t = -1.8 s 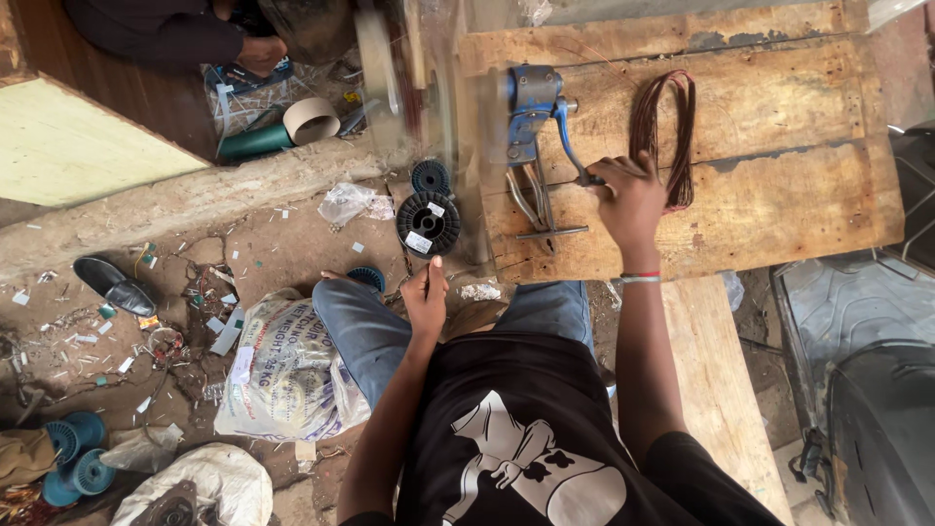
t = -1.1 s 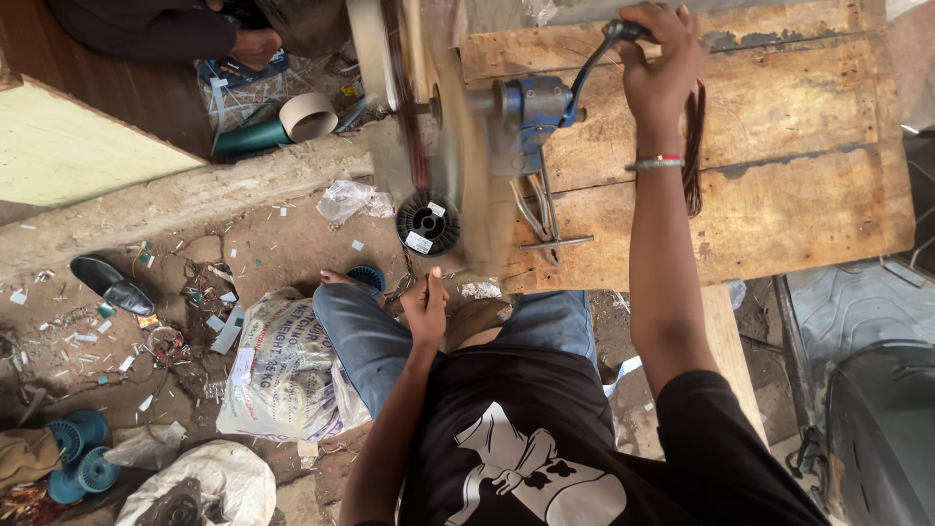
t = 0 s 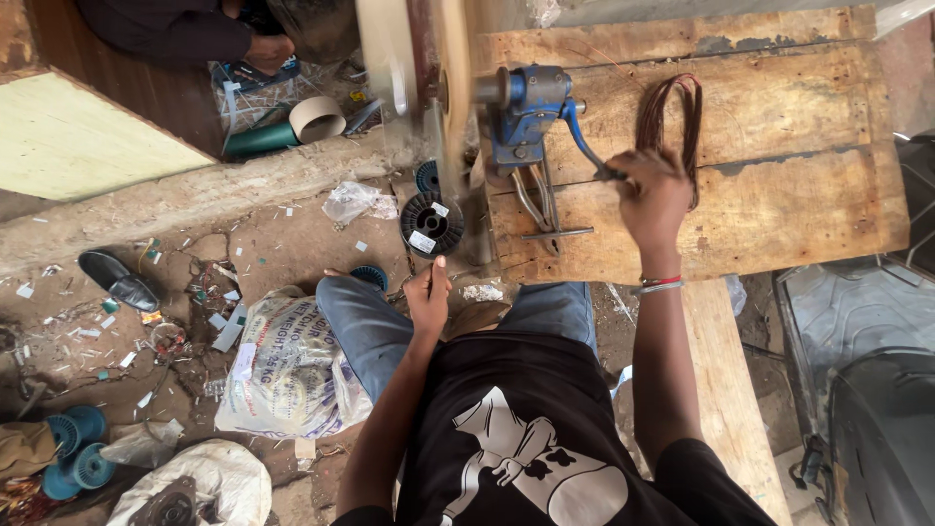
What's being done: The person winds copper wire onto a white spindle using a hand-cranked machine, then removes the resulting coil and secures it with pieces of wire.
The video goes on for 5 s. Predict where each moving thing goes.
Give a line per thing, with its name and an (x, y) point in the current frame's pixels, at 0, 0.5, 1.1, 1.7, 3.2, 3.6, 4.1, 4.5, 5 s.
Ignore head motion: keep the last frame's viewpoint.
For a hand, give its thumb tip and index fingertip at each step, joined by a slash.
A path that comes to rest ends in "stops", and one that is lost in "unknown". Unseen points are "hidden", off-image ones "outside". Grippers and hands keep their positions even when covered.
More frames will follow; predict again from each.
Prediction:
blue crank handle with dark grip: (605, 171) (624, 39) (575, 95) (601, 175) (578, 174) (620, 142) (604, 21) (578, 82) (581, 178)
copper wire coil: (424, 58) (417, 104) (409, 97) (428, 91) (412, 105) (424, 79) (413, 106) (429, 85) (427, 82)
right hand: (616, 171)/(607, 165) (635, 40)/(630, 22) (576, 102)/(569, 86) (612, 168)/(607, 167) (583, 172)/(579, 165) (637, 131)/(627, 128) (611, 27)/(611, 8) (578, 88)/(587, 69) (584, 174)/(584, 169)

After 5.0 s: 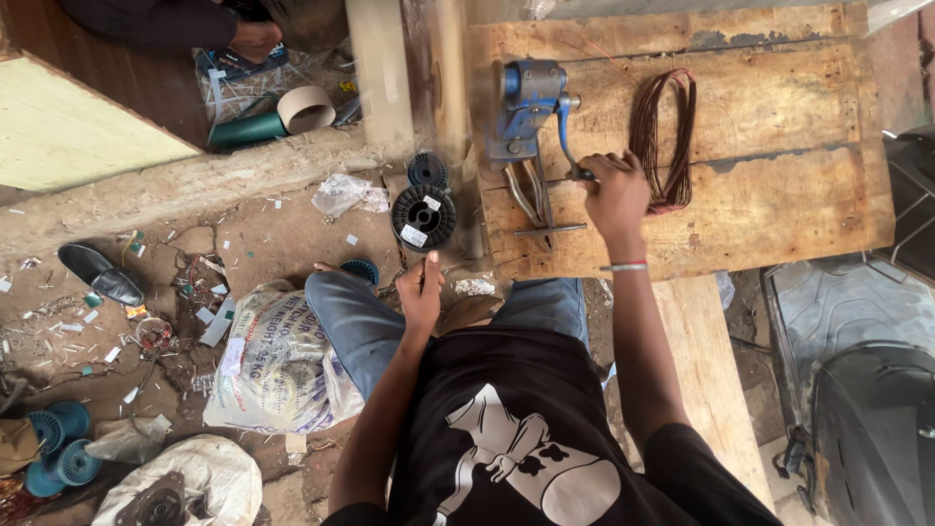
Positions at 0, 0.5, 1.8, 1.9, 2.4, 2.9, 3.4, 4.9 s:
blue crank handle with dark grip: (579, 172) (634, 84) (585, 175) (598, 168) (617, 29) (570, 66) (578, 172) (568, 152)
copper wire coil: (422, 73) (412, 91) (406, 72) (404, 63) (412, 104) (410, 109) (402, 54) (399, 73)
right hand: (582, 169)/(581, 163) (647, 73)/(634, 67) (597, 163)/(590, 166) (614, 159)/(601, 162) (629, 30)/(622, 12) (568, 72)/(562, 61) (579, 164)/(577, 162) (574, 152)/(566, 144)

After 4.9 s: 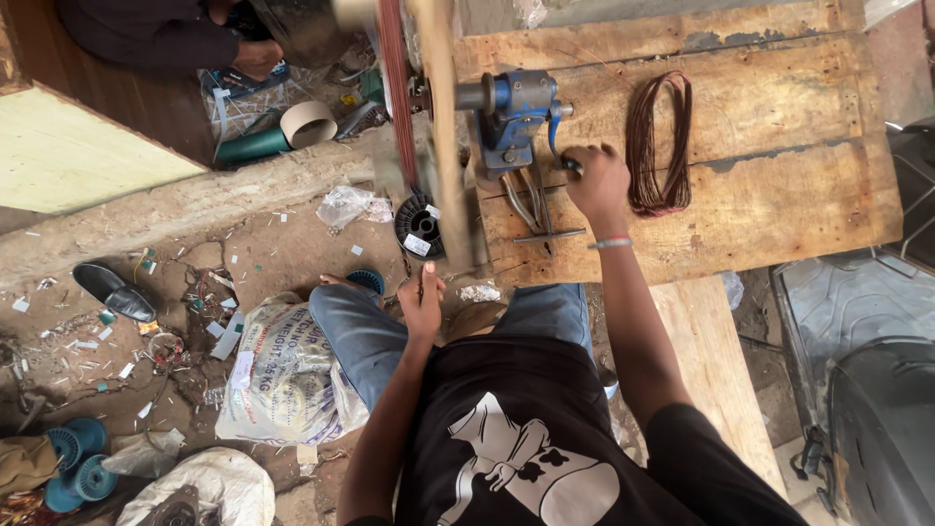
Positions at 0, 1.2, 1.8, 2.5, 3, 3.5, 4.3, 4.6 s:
blue crank handle with dark grip: (567, 162) (566, 61) (564, 163) hidden hidden hidden (572, 197) (572, 197)
wooden spindle with white cylinders: (427, 96) (428, 103) (410, 82) (413, 91) (417, 103) (419, 106) hidden hidden
left hand: (429, 265)/(441, 287) (425, 262)/(440, 296) (420, 248)/(421, 279) (372, 198)/(360, 166) (408, 134)/(405, 61) (397, 109)/(399, 88) (363, 111)/(376, 96) (366, 113)/(375, 101)
right hand: (574, 161)/(565, 155) (570, 54)/(566, 52) (563, 169)/(563, 160) unknown

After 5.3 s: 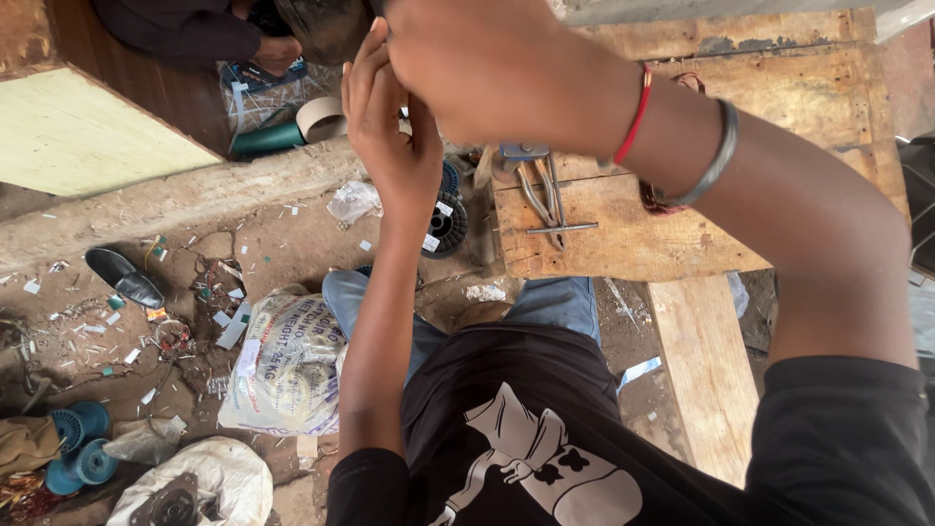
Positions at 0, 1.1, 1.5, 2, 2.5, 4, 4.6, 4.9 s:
copper wire coil: hidden (437, 114) (437, 114) (437, 114) (437, 114) (393, 95) (476, 239) (491, 246)
short piece of copper wire: hidden (558, 201) (516, 162) (486, 134) (433, 207) hidden hidden (495, 208)
left hand: (411, 76)/(417, 51) (504, 182)/(507, 179) (448, 206)/(427, 183) (438, 163)/(453, 166) (378, 149)/(386, 136) outside (463, 193)/(469, 202) (483, 210)/(480, 213)
right hand: (441, 74)/(451, 65) (754, 217)/(720, 229) (578, 318)/(567, 307) (519, 100)/(523, 99) (487, 209)/(492, 206) (404, 149)/(398, 149) (484, 213)/(481, 223) (509, 205)/(501, 202)

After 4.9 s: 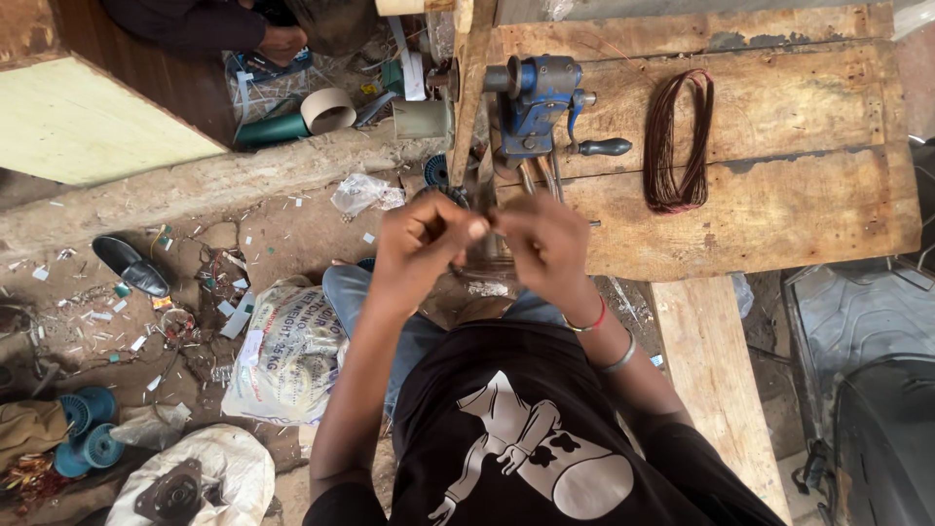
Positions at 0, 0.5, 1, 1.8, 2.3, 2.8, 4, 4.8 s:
blue crank handle with dark grip: (603, 146) (603, 146) (603, 146) (603, 146) (603, 146) (603, 146) (612, 147) (621, 163)
copper wire coil: (485, 260) (416, 252) (478, 271) (487, 263) (424, 254) (446, 236) (678, 128) (678, 128)
short piece of copper wire: (489, 222) (483, 233) (482, 235) (493, 229) (500, 251) hidden hidden hidden
left hand: (477, 224)/(474, 227) (454, 255)/(466, 237) (474, 244)/(471, 239) (456, 242)/(475, 231) (454, 256)/(478, 247) (356, 236)/(334, 218) (452, 120)/(412, 80) (439, 248)/(452, 270)
right hand: (503, 218)/(496, 216) (500, 233)/(490, 225) (483, 222)/(492, 227) (496, 219)/(499, 224) (501, 245)/(500, 257) (513, 281)/(514, 277) (577, 136)/(579, 131) (570, 129)/(577, 152)

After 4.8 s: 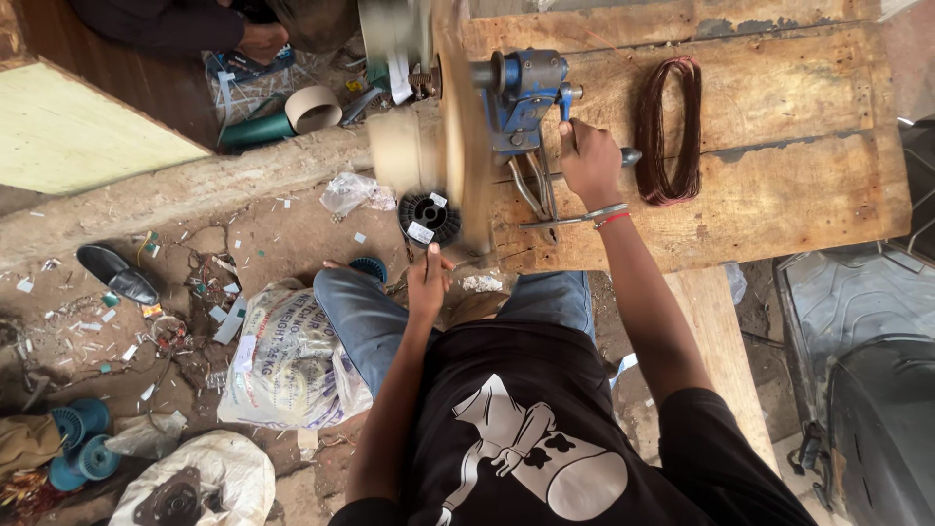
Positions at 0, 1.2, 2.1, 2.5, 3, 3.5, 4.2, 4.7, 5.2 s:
blue crank handle with dark grip: (614, 155) (599, 43) (573, 79) (566, 144) (609, 147) (631, 30) (576, 60) (572, 154) (625, 117)
wooden spindle with white cylinders: (435, 88) (436, 77) (434, 86) (424, 79) (440, 79) (435, 77) (434, 90) (423, 85) (428, 69)
right hand: (561, 122)/(569, 145) outside (571, 98)/(567, 58) (554, 151)/(568, 144) (615, 150)/(614, 139) (639, 29)/(628, 15) (582, 66)/(571, 52) (571, 157)/(574, 157) (634, 115)/(628, 101)

